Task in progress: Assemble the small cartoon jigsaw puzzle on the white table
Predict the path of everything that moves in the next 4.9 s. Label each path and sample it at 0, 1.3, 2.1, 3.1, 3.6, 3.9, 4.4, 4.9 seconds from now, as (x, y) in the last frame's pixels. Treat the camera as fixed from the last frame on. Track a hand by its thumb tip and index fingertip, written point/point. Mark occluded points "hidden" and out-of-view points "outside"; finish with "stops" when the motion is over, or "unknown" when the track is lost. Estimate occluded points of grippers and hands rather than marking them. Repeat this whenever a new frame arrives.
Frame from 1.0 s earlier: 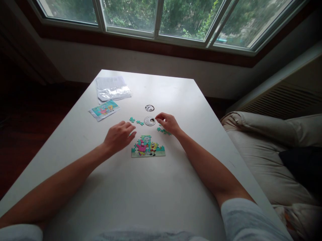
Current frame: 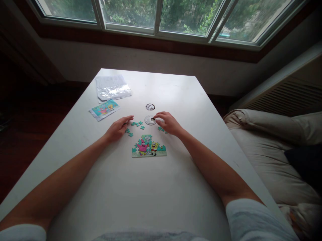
left hand: (129, 126)/(134, 117) (140, 113)/(149, 112) (135, 135)/(142, 122) (139, 125)/(143, 120) stops
right hand: (157, 121)/(153, 119) (162, 123)/(156, 120) (169, 131)/(166, 123) (170, 125)/(166, 122) (162, 132)/(161, 132) (162, 132)/(159, 131) (162, 134)/(159, 132) (163, 131)/(161, 131)

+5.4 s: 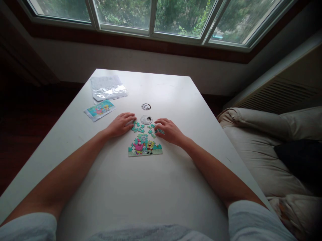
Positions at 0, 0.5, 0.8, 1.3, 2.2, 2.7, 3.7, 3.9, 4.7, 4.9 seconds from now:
small teal jigsaw piece: (156, 131) (156, 131) (153, 130) (147, 136) (140, 143) stops
left hand: (133, 125)/(138, 119) (134, 126)/(138, 118) (135, 139)/(142, 120) (141, 142)/(146, 122) (136, 145)/(144, 125) (136, 145)/(145, 125) (136, 136)/(141, 121) (135, 133)/(140, 120) (136, 130)/(140, 121) (137, 130)/(141, 121)
right hand: (156, 134)/(155, 132) (156, 134)/(155, 132) (154, 131)/(153, 131) (148, 137)/(147, 136) (142, 144)/(141, 146) (141, 144)/(140, 146) (144, 151)/(141, 152) (153, 133)/(151, 134) (165, 137)/(162, 129) (165, 134)/(162, 130)

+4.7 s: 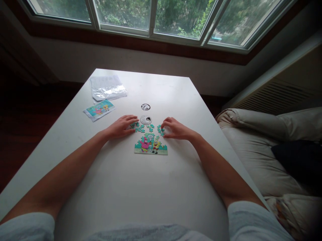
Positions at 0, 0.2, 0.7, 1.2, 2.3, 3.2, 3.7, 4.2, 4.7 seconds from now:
partly assembled cartoon jigsaw puzzle: (150, 145) (150, 145) (152, 145) (148, 146) (147, 146) (142, 144) stops
small teal jigsaw piece: hidden (161, 130) (158, 129) (158, 130) (155, 132) (152, 135) (150, 138) (150, 140) (151, 141)
left hand: (136, 130)/(140, 121) (137, 130)/(141, 121) (146, 142)/(153, 138) (145, 141)/(146, 141) (146, 140)/(147, 140) (140, 142)/(143, 140) (142, 144)/(144, 140) (143, 144)/(144, 138) (142, 144)/(141, 140)
right hand: (165, 137)/(162, 130) (165, 135)/(161, 130) (159, 131)/(157, 129) (159, 130)/(158, 129) (156, 134)/(155, 132) (154, 135)/(152, 135) (153, 140)/(150, 140) (150, 142)/(150, 141) (150, 141)/(153, 140)

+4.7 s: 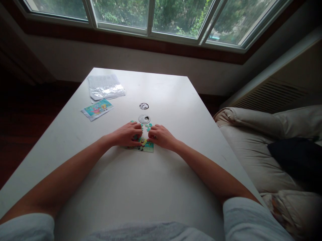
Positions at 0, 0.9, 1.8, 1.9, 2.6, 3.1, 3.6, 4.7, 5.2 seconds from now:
small teal jigsaw piece: hidden (155, 138) (154, 136) (154, 134) (153, 134) (148, 136) (148, 137) (147, 132) (148, 131)
left hand: (140, 143)/(139, 139) (139, 140)/(135, 137) (133, 129)/(133, 130) (133, 131)/(134, 130) (136, 137)/(132, 135) (140, 142)/(133, 138) (141, 141)/(134, 138) (139, 128)/(138, 130) (143, 133)/(146, 131)
right hand: (148, 141)/(151, 139) (157, 139)/(156, 138) (156, 139)/(154, 137) (155, 136)/(155, 134) (155, 136)/(154, 134) (150, 136)/(150, 136) (149, 137)/(149, 137) (148, 132)/(147, 132) (153, 132)/(149, 133)

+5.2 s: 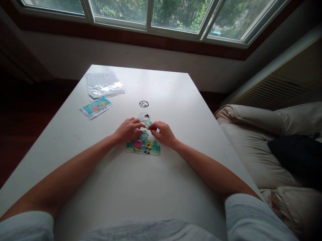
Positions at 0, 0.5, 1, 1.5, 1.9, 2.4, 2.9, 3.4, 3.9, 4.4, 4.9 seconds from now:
small teal jigsaw piece: (148, 129) (145, 137) hidden hidden hidden hidden hidden hidden hidden hidden hidden
left hand: (143, 131)/(146, 129) (139, 133)/(140, 132) (137, 134)/(138, 133) (137, 133)/(137, 134) (138, 134)/(137, 134) (133, 124)/(135, 125) (138, 128)/(141, 127) (138, 129)/(137, 128) (141, 130)/(142, 128) (137, 128)/(139, 127) (136, 128)/(136, 127)
right hand: (153, 130)/(149, 131) (149, 140)/(145, 143) (149, 141)/(146, 143) (149, 141)/(146, 143) (150, 140)/(147, 143) (151, 130)/(149, 126) (147, 135)/(142, 128) stops

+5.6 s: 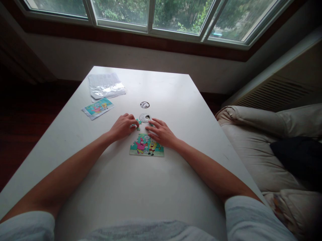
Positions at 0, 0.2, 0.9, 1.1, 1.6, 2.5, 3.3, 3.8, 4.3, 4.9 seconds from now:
partly assembled cartoon jigsaw puzzle: (146, 146) (146, 146) (146, 146) (146, 146) (146, 146) (146, 146) (148, 149) (141, 142) stops
small teal jigsaw piece: (138, 129) (138, 129) (137, 131) (138, 129) (138, 130) (139, 132) (140, 138) hidden hidden hidden
left hand: (136, 127)/(139, 127) (136, 127)/(139, 127) (135, 130)/(135, 130) (135, 129)/(138, 129) (136, 129)/(137, 129) (135, 133)/(137, 133) (142, 137)/(135, 133) (135, 133)/(135, 131) (140, 136)/(141, 135) (141, 136)/(144, 134)

